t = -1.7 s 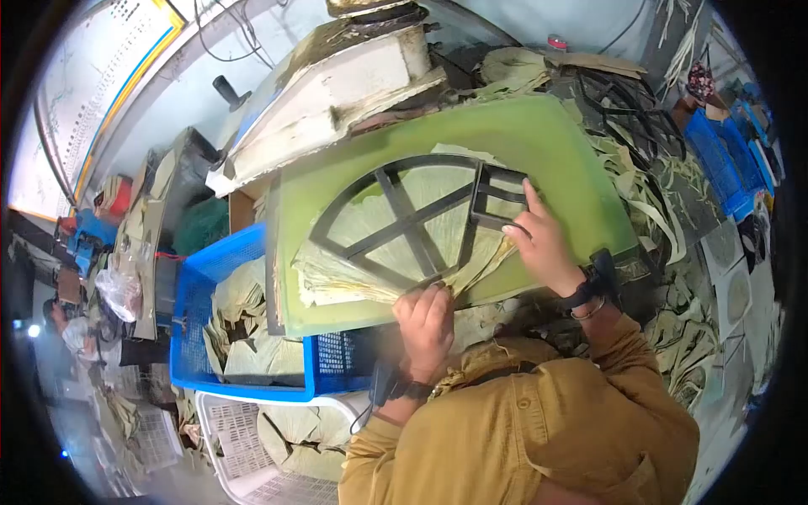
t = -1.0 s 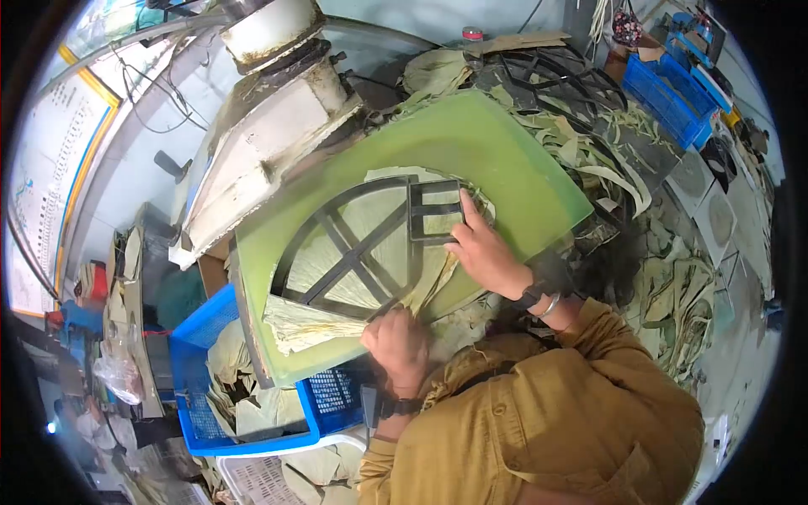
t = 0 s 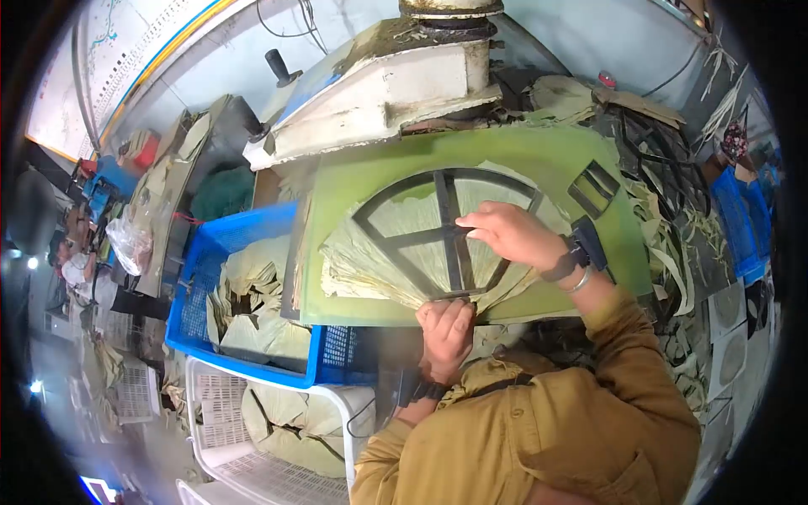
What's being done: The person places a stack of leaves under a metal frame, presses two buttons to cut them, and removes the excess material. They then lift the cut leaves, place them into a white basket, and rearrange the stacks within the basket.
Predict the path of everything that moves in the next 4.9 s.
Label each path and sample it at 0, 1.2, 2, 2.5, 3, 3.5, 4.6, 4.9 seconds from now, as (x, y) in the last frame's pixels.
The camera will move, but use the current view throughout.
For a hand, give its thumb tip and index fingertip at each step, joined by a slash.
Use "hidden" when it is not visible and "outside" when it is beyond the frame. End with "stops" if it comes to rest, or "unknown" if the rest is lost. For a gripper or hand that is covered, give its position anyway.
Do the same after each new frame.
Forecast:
fan-shaped metal cutting frame: (451, 231) (448, 231) hidden hidden hidden (478, 215) (478, 215) (478, 222)
blue and white press swing arm: (372, 88) (382, 95) (407, 150) (442, 171) (447, 183) (389, 156) (374, 83) (374, 83)
leaf stack with dark green edge patch: (436, 242) (521, 240) (521, 240) (521, 240) (521, 240) (521, 240) (521, 240) (496, 232)
leaf trimmings bunch: hidden hidden hidden hidden hidden hidden (393, 218) (503, 280)
left hand: (465, 316)/(472, 305) (237, 97)/(245, 99) (263, 182)/(263, 188) (296, 219)/(314, 214) (313, 232)/(332, 228) (220, 180)/(244, 180) (388, 221)/(386, 202) (495, 277)/(486, 250)
right hand: (473, 234)/(462, 222) (465, 242)/(468, 218) (465, 324)/(470, 234) (530, 254)/(513, 257) (521, 267)/(501, 262) (365, 295)/(359, 226) (429, 311)/(434, 267) (529, 358)/(523, 349)

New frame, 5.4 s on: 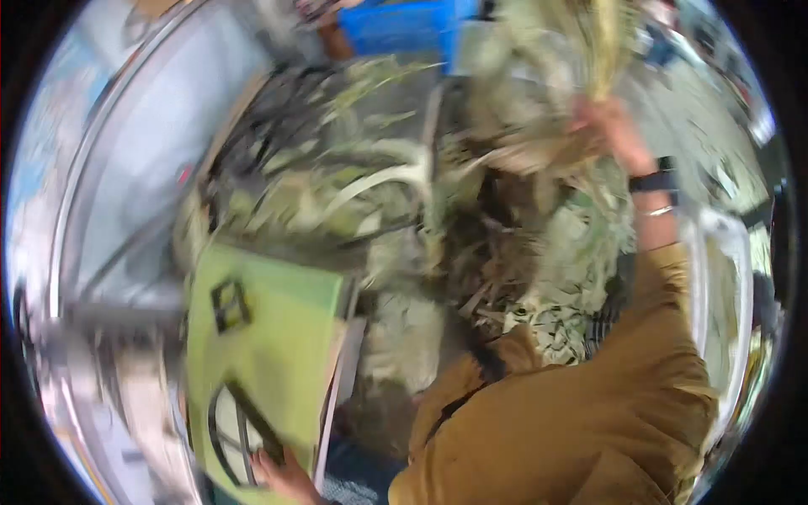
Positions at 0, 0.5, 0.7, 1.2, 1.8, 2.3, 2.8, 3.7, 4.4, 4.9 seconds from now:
fan-shaped metal cutting frame: (240, 432) (238, 452) (241, 466) (249, 478) (254, 472) (221, 441) hidden hidden hidden hidden
leaf stack with dark green edge patch: (236, 436) (247, 439) (261, 441) (284, 433) (323, 449) (375, 485) outside (439, 469) (441, 469) hidden
left hand: (282, 454)/(259, 451) (288, 470)/(274, 474) (295, 478)/(278, 480) (299, 498)/(259, 486) (311, 501)/(308, 494) outside outside outside outside (706, 411)/(704, 415)
right hand: (580, 105)/(573, 118) (306, 317)/(301, 307) (253, 450)/(238, 442) (251, 469)/(244, 460) (243, 464)/(243, 456) (228, 444)/(213, 448) outside (459, 481)/(461, 477) (453, 497)/(449, 504) outside

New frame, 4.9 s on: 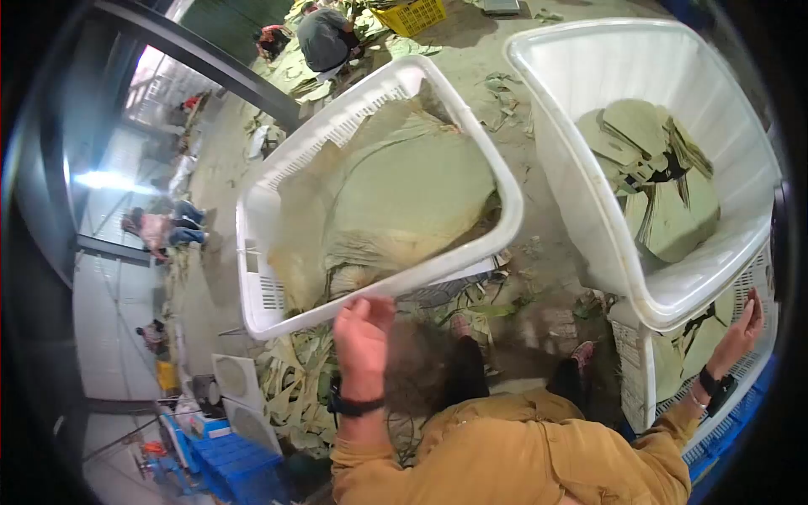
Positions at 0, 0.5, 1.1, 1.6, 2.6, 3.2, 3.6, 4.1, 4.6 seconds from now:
pale green leaf stack: (410, 196) (375, 194) (387, 184) (355, 167) hidden hidden hidden hidden hidden
left hand: (359, 299)/(367, 297) (372, 247)/(392, 251) (362, 211)/(371, 222) (340, 245)/(332, 223) unknown
right hand: (751, 304)/(754, 292) (393, 237)/(394, 224) (419, 209)/(422, 211) (420, 207)/(418, 185) unknown

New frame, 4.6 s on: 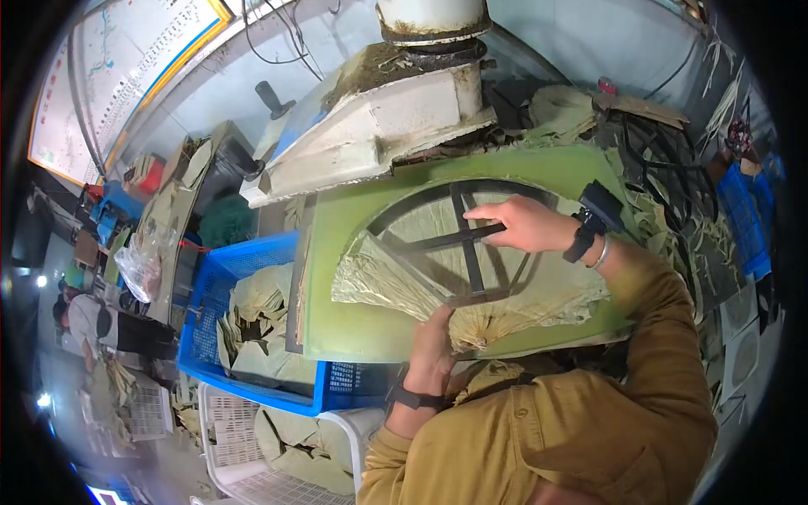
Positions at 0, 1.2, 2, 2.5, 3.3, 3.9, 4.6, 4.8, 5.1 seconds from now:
small rectangular metal cutting frame: hidden (603, 206) (569, 256) (558, 260) hidden hidden (558, 254) stops
blue and white press swing arm: (360, 120) (360, 120) (371, 126) (356, 162) (462, 198) (478, 223) (367, 123) stops
pale green leaf stack: (461, 259) (492, 252) stops
left hand: (449, 302)/(459, 297) (429, 352)/(424, 328) (245, 136)/(242, 140) (221, 241)/(216, 219) (343, 308)/(370, 302) (375, 319)/(389, 312) (271, 350)/(272, 344) (332, 340)/(341, 331) (376, 264)/(376, 268)
right hand: (489, 242)/(471, 216) (610, 243)/(608, 224) (560, 294)/(574, 296) (548, 299)/(566, 279) (601, 299)/(580, 303) (581, 302)/(573, 301) (484, 316)/(488, 277) (499, 306)/(506, 271) (469, 359)/(479, 301)

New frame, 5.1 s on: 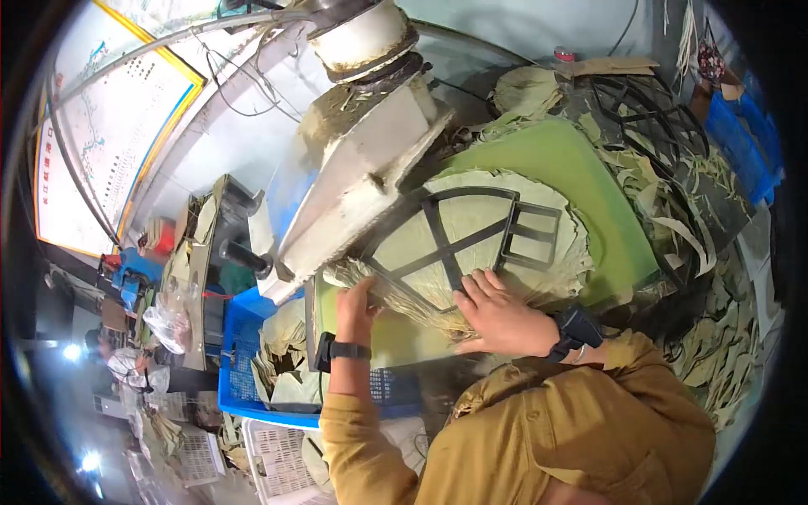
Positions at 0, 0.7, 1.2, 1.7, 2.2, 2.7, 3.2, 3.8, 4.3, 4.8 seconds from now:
fan-shaped metal cutting frame: (446, 251) (446, 251) (446, 251) (446, 251) (446, 251) (443, 251) (409, 309) (398, 304) (428, 228) (429, 228)
small rectangular metal cutting frame: (532, 236) (540, 231) (546, 227) (541, 227) (527, 224) (556, 166) stops
pale green leaf stack: (457, 250) (457, 250) (457, 250) (457, 250) (457, 250) (447, 249) (397, 310) (400, 337) (413, 395) (332, 443)
leaf trimmings bunch: (398, 300) (555, 198) (740, 231) hidden hidden hidden hidden hidden hidden hidden
small rectangular leaf stack: hidden hidden (550, 220) (541, 225) (529, 220) (529, 238) stops
left hand: (369, 278)/(372, 282) (488, 194)/(520, 215) (557, 261)/(546, 246) (553, 272)/(552, 249) (550, 268)/(549, 255) (456, 312)/(442, 299) (423, 373)/(400, 345) (403, 371)/(408, 360) (401, 436)/(394, 424) (353, 496)/(346, 490)
right hand: (461, 348)/(460, 293) (491, 314)/(493, 279) unknown

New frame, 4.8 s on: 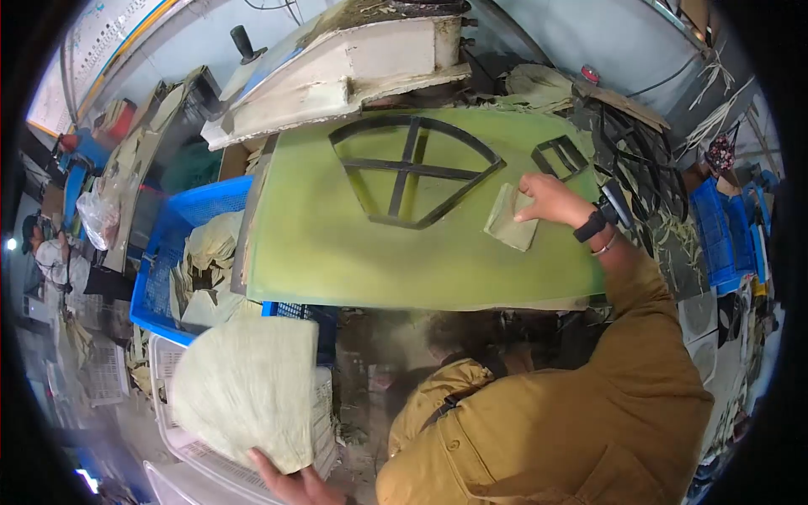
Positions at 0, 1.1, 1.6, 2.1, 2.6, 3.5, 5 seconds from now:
pale green leaf stack: (246, 385) (189, 426) (230, 441) (238, 445) (302, 425) hidden hidden
small rectangular leaf stack: (511, 217) (178, 170) hidden hidden hidden hidden hidden
left hand: (264, 455)/(255, 443) (207, 451)/(209, 445) (246, 465)/(244, 453) (273, 487)/(274, 479) outside unknown
right hand: (520, 217)/(526, 187) (199, 165)/(206, 169) (228, 446)/(240, 436) (227, 442)/(227, 436) (285, 422)/(276, 418) outside unknown

